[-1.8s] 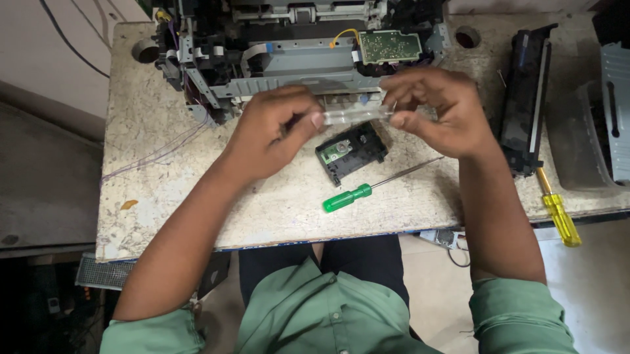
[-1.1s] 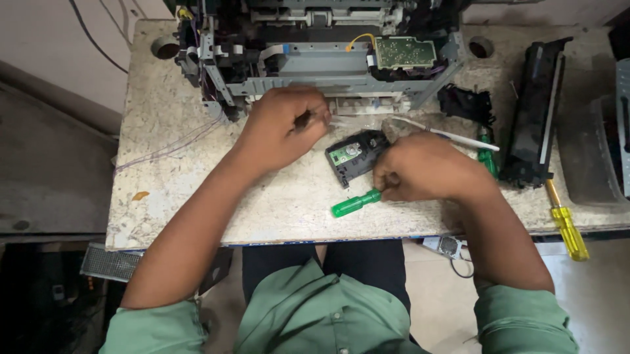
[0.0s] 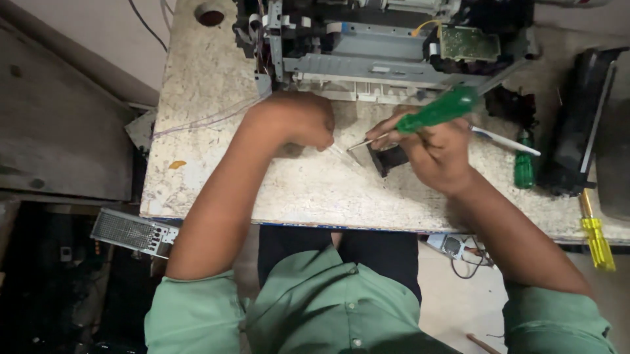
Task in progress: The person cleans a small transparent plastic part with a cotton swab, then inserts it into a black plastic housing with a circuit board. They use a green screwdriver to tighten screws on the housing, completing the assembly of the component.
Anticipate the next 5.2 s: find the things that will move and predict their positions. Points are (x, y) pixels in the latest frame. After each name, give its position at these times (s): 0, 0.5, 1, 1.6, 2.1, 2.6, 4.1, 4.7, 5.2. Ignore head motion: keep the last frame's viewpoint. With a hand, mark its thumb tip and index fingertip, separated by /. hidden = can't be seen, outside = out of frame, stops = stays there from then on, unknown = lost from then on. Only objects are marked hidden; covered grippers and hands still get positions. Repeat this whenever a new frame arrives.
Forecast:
transparent plastic lens strip: (341, 152) (345, 153) (347, 156) (346, 156) (345, 156) (344, 156) (395, 128) (398, 130) (377, 142)
long green-handled screwdriver: (402, 127) (417, 118) (406, 136) (404, 141) (395, 142) (399, 143) (475, 48) (509, 49) (468, 87)
left hand: (317, 144)/(317, 138) (314, 142)/(309, 135) (316, 142)/(313, 135) (315, 142)/(311, 136) (315, 143)/(310, 138) (314, 143)/(310, 140) (368, 122)/(361, 120) (371, 129)/(361, 131) (381, 149)/(346, 140)
right hand: (400, 121)/(386, 131) (379, 135)/(379, 136) (391, 147)/(382, 140) (383, 156)/(377, 148) (369, 153)/(360, 148) (368, 155)/(364, 148) (441, 123)/(440, 120) (437, 127)/(455, 122) (411, 138)/(433, 138)

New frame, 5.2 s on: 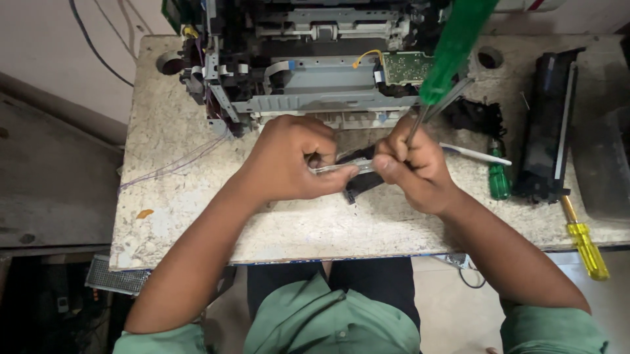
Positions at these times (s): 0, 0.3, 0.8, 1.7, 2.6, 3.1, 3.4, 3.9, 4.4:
transparent plastic lens strip: (346, 168) (356, 158) (362, 150) (376, 185) (378, 164) (390, 166) stops
long green-handled screwdriver: (425, 106) (436, 98) (431, 82) (493, 91) (483, 119) stops
left hand: (350, 175)/(314, 170) (351, 161)/(320, 161) (345, 154)/(330, 153) (364, 198)/(340, 175) (359, 171)/(344, 161) (363, 176)/(344, 162) (365, 177)/(341, 162) (365, 175)/(348, 145) (365, 174)/(348, 146)
right hand: (380, 160)/(402, 158) (386, 151)/(407, 151) (410, 126)/(409, 131) (485, 97)/(498, 79) (382, 174)/(385, 157) (388, 172)/(392, 157) stops

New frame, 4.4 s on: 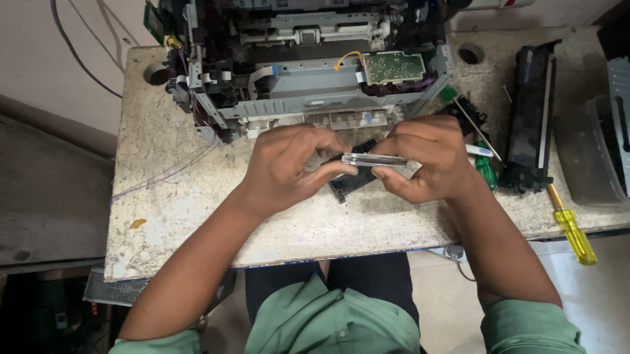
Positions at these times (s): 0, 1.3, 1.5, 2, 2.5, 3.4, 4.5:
transparent plastic lens strip: (376, 160) (368, 165) (368, 165) (365, 167) (367, 170) (368, 167) (372, 167)
left hand: (355, 174)/(336, 146) (351, 177)/(335, 149) (351, 178)/(336, 150) (349, 177)/(341, 166) (344, 172)/(334, 168) (336, 174)/(329, 177) (347, 177)/(332, 180)
right hand: (374, 168)/(378, 151) (371, 155)/(380, 155) (372, 156)/(377, 155) (369, 156)/(377, 156) (372, 162)/(389, 148) (373, 174)/(378, 159) (375, 171)/(378, 157)

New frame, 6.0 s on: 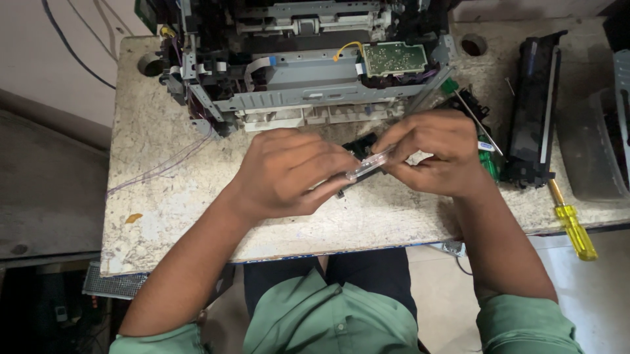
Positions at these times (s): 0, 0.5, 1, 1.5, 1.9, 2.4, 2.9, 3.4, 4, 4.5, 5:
transparent plastic lens strip: (366, 167) (371, 175) (374, 182) (374, 178) (373, 177) (371, 176) (377, 172) (378, 171) (357, 156) (360, 174) (353, 176)
left hand: (350, 180)/(352, 164) (346, 178)/(341, 162) (348, 184)/(327, 170) (350, 184)/(330, 167) (350, 185)/(331, 168) (350, 184)/(330, 167) (347, 186)/(333, 185) (346, 187)/(336, 187) (341, 183)/(344, 147) (332, 208)/(335, 147) (331, 203)/(334, 148)
right hand: (380, 157)/(395, 159) (369, 184)/(388, 165) (383, 191)/(408, 166) (385, 186)/(411, 165) (386, 184)/(411, 166) (384, 183)/(419, 175) (389, 179)/(419, 172) (390, 176)/(426, 171) (371, 164)/(367, 149) (372, 181)/(367, 167) (367, 182)/(363, 168)

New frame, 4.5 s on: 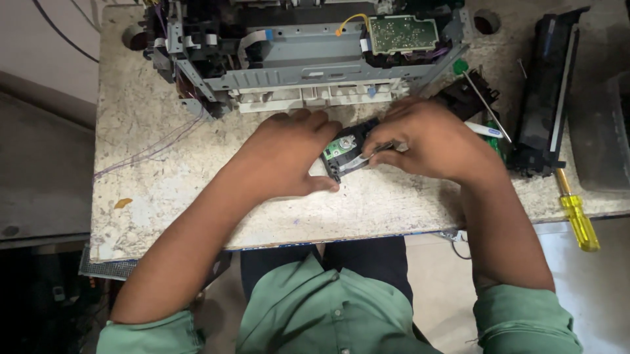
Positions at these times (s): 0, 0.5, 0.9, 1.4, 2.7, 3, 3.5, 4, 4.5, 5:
transparent plastic lens strip: (360, 159) (353, 162) (350, 164) (349, 163) (342, 167) (342, 169) (340, 176) (349, 141) (345, 116) (367, 131)
black plastic housing with circuit board: (356, 149) (355, 150) (355, 151) (355, 149) (343, 154) (341, 158) (338, 159) (355, 123) (354, 88) (353, 84)
left hand: (331, 195)/(334, 131) (329, 189)/(334, 132) (329, 188)/(336, 131) (327, 183)/(336, 130) (314, 175)/(325, 133) (315, 176)/(325, 128) (309, 188)/(317, 140) (323, 150)/(331, 107) (326, 114)/(325, 75) (323, 107)/(322, 67)
right hand: (372, 167)/(368, 152) (368, 168)/(363, 153) (364, 171)/(357, 161) (371, 168)/(358, 162) (369, 165)/(371, 117) (370, 170)/(364, 129) (368, 178)/(359, 134) (380, 152)/(377, 100) (369, 134)/(379, 107) (374, 129)/(392, 134)

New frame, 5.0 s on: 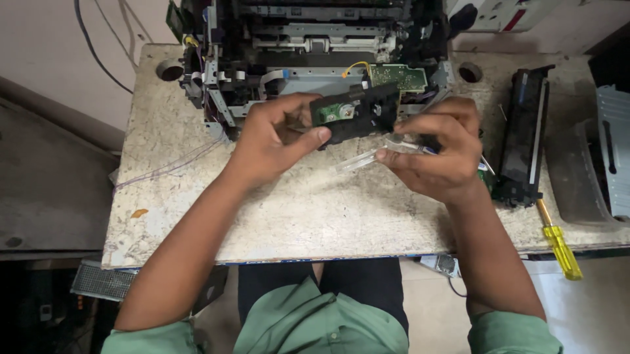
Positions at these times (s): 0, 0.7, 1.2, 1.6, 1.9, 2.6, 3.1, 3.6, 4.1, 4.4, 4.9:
left hand: (328, 135)/(329, 102) (324, 133)/(326, 102) (327, 136)/(328, 102) (325, 135)/(328, 100) (323, 134)/(327, 101) (322, 133)/(326, 101) (321, 131)/(324, 101) (317, 128)/(323, 105) (313, 120)/(320, 98) stops
right hand: (373, 157)/(388, 162) (379, 154)/(390, 156) (380, 154)/(390, 157) (382, 152)/(389, 153) (373, 158)/(385, 158) (379, 156)/(387, 156) (378, 151)/(387, 152) (379, 153)/(390, 149) (380, 154)/(391, 151) (379, 159)/(388, 152) (379, 159)/(387, 158)

